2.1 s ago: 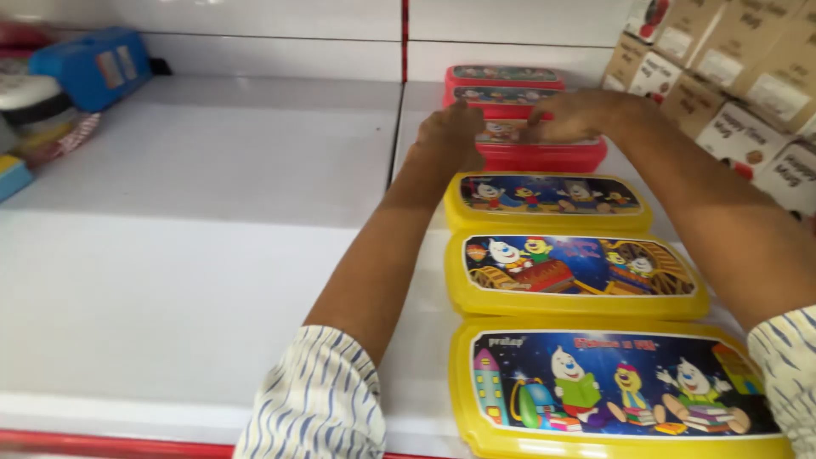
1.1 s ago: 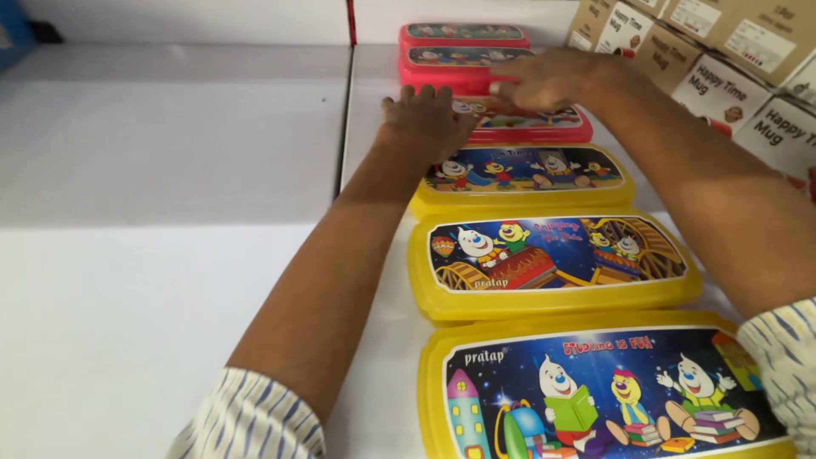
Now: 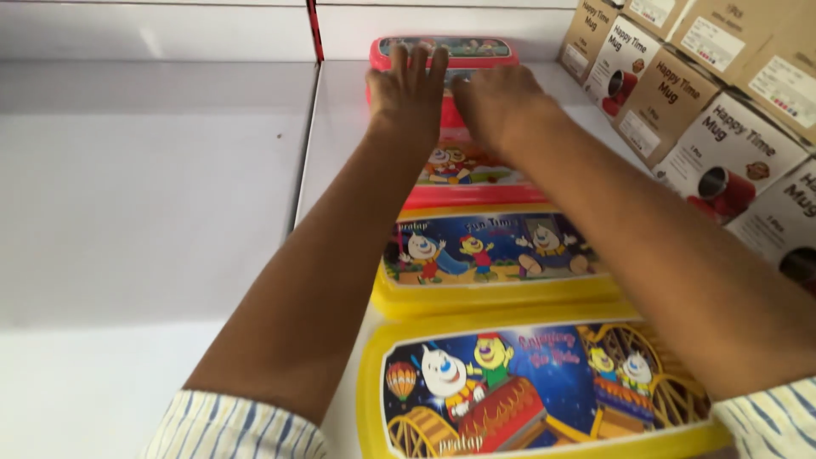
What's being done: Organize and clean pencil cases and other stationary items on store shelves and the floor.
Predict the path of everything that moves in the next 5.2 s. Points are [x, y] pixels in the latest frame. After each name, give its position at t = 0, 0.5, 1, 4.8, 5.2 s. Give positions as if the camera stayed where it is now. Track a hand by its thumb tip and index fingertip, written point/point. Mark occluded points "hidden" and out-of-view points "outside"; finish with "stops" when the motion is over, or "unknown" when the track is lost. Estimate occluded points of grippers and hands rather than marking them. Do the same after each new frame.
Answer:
red pencil case with blue cartoon lid: [451, 89] [454, 94] [463, 110] hidden [695, 117]
left hand: [422, 118]/[440, 41] [457, 80]/[424, 68] [424, 88]/[417, 82] [524, 286]/[485, 211] outside/[518, 339]
right hand: [470, 139]/[466, 99] [444, 84]/[456, 65] [459, 93]/[465, 85] [561, 335]/[523, 260] outside/[642, 458]

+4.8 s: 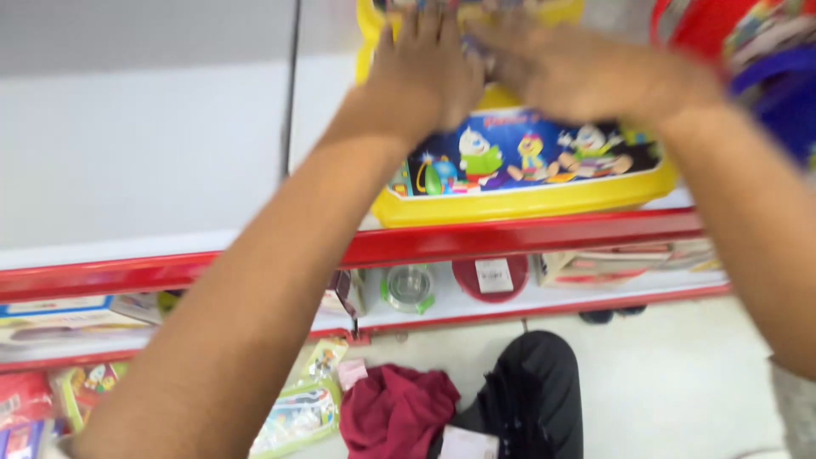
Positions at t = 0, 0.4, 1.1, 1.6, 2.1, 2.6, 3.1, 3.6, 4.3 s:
left hand: [476, 55]/[447, 1] [475, 102]/[443, 39] [318, 402]/[281, 364] [190, 457]/outside outside outside outside outside outside
right hand: [493, 70]/[471, 27] [497, 110]/[472, 23] [329, 397]/[294, 372] outside/[177, 454] outside outside outside outside outside

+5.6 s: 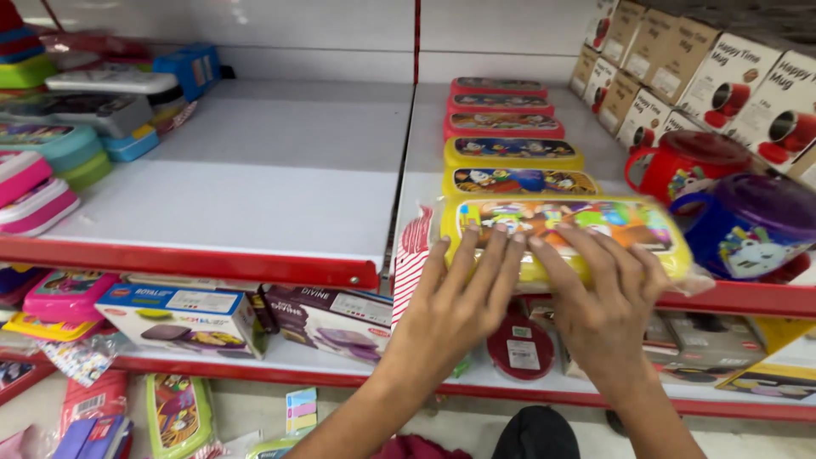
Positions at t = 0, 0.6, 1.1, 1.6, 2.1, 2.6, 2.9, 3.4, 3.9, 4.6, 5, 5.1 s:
yellow pencil case in plastic wrap: [564, 235] [546, 115] [523, 73] [503, 60] [499, 51] [505, 46] [505, 46] hidden hidden hidden hidden hidden
wrapped green pencil case with dark blue cartoon lid: [274, 450] [274, 450] [274, 450] [274, 450] [274, 450] [274, 450] [274, 450] [274, 450] [274, 450] [297, 446] [318, 449] [310, 450]
maroon cleaning cloth: [414, 450] [414, 450] [414, 450] [414, 450] [414, 450] [414, 450] [414, 450] [414, 450] outside [328, 438] [358, 419] [357, 422]
left hand: [486, 289]/[514, 237] [464, 163]/[495, 112] [467, 99]/[476, 75] [470, 80]/[475, 71] [465, 92]/[466, 84] [474, 101]/[468, 102] [475, 120]/[472, 79] [276, 453]/[254, 418] outside outside outside/[293, 458] outside/[290, 453]
right hand: [560, 269]/[544, 243] [553, 158]/[538, 108] [515, 102]/[509, 79] [509, 89]/[502, 70] [519, 103]/[506, 86] [508, 101]/[498, 94] [492, 127]/[484, 88] [282, 451]/[262, 436] outside/[386, 425] outside/[293, 437] [342, 413]/[337, 391] [343, 411]/[339, 388]

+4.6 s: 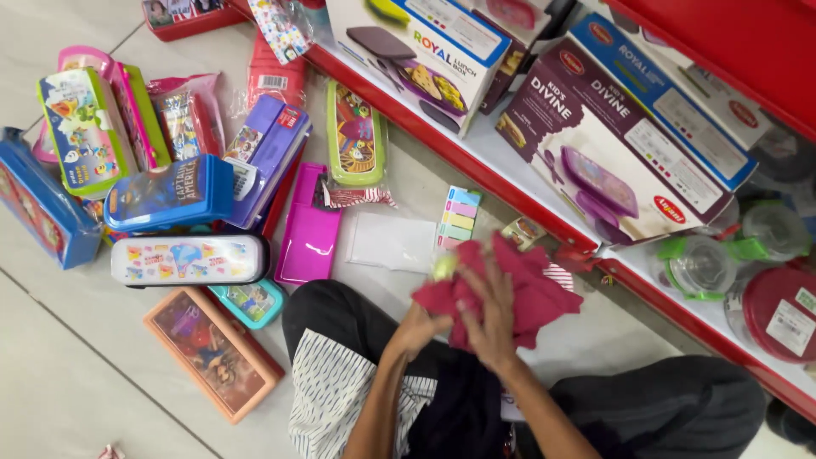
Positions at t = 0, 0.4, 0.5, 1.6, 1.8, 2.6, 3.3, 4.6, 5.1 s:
wrapped green pencil case with dark blue cartoon lid: [456, 270] [484, 294] [487, 295] [519, 322] [507, 312] [498, 293] [465, 325] [448, 317] [415, 286]
maroon cleaning cloth: [504, 293] [532, 288] [527, 287] [557, 283] [572, 297] [537, 296] [503, 311] [476, 273] [495, 278]
left hand: [454, 319]/[453, 281] [452, 324]/[442, 274] [444, 318]/[442, 268] [442, 298]/[430, 286] [430, 285]/[417, 272] [431, 268]/[451, 270] [451, 333]/[464, 293] [416, 277]/[434, 263] [388, 268]/[411, 256]
right hand: [458, 300]/[463, 266] [514, 269]/[520, 244] [513, 265]/[522, 242] [530, 291]/[531, 256] [587, 272]/[599, 260] [499, 287]/[524, 255] [475, 374]/[483, 276] [415, 290]/[418, 248] [462, 315]/[459, 271]

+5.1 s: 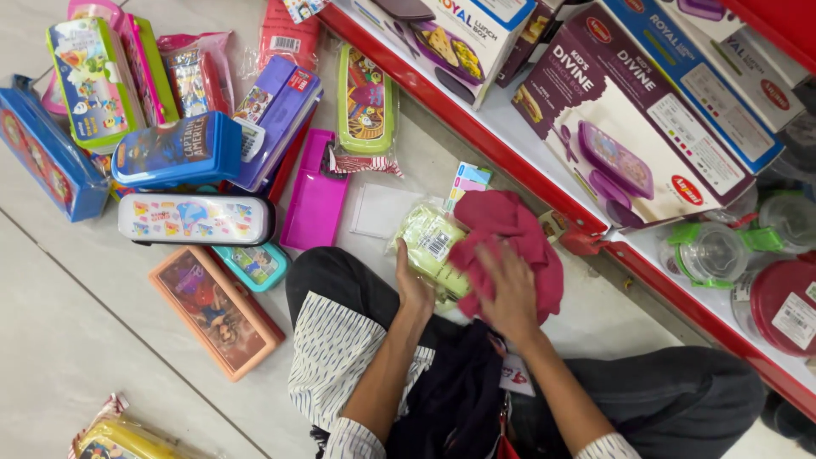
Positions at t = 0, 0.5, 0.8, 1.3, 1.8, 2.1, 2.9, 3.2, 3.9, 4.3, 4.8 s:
wrapped green pencil case with dark blue cartoon lid: [440, 252] [425, 248] [434, 255] [674, 388] outside hidden hidden outside outside outside outside
maroon cleaning cloth: [510, 255] [514, 257] [555, 279] [560, 293] [565, 307] stops
left hand: [399, 244]/[421, 234] [350, 245]/[376, 215] [346, 248]/[373, 211] [506, 279]/[455, 231] outside unknown
right hand: [472, 292]/[472, 249] [498, 317]/[479, 287] [538, 305]/[553, 269] [747, 453]/[776, 452] outside unknown

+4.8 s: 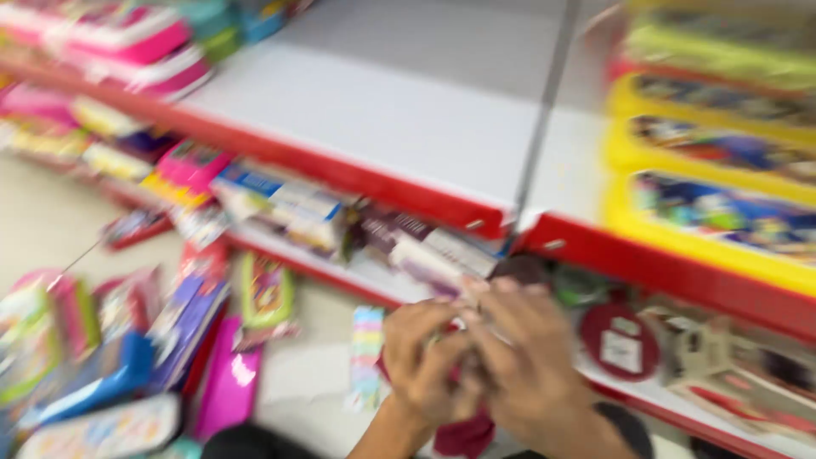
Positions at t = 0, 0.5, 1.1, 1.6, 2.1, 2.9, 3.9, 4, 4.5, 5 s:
maroon cleaning cloth: [462, 431] [462, 431] [462, 431] [462, 431] [448, 386] [356, 342] [384, 360] [398, 375] [366, 364] [373, 382]
wrapped green pencil case with orange cartoon lid: [267, 288] [267, 288] [299, 298] [361, 369] [374, 387] [374, 409] [343, 375] [340, 373] [357, 395] [332, 376]
left hand: [472, 351]/[468, 334] [286, 357]/[269, 347] [312, 350]/[299, 341] [363, 386]/[363, 373] [368, 395]/[362, 372] [393, 414]/[372, 363] [353, 385]/[346, 376] [345, 378]/[339, 373] [325, 379]/[345, 365] [301, 391]/[324, 367]
right hand: [473, 352]/[473, 311] [302, 384]/[283, 350] [328, 344]/[340, 329] [399, 409]/[399, 368] [452, 398]/[455, 366] [356, 333]/[367, 302] [376, 351]/[381, 334] [388, 384]/[397, 365] [330, 388]/[318, 353] [358, 433]/[327, 411]

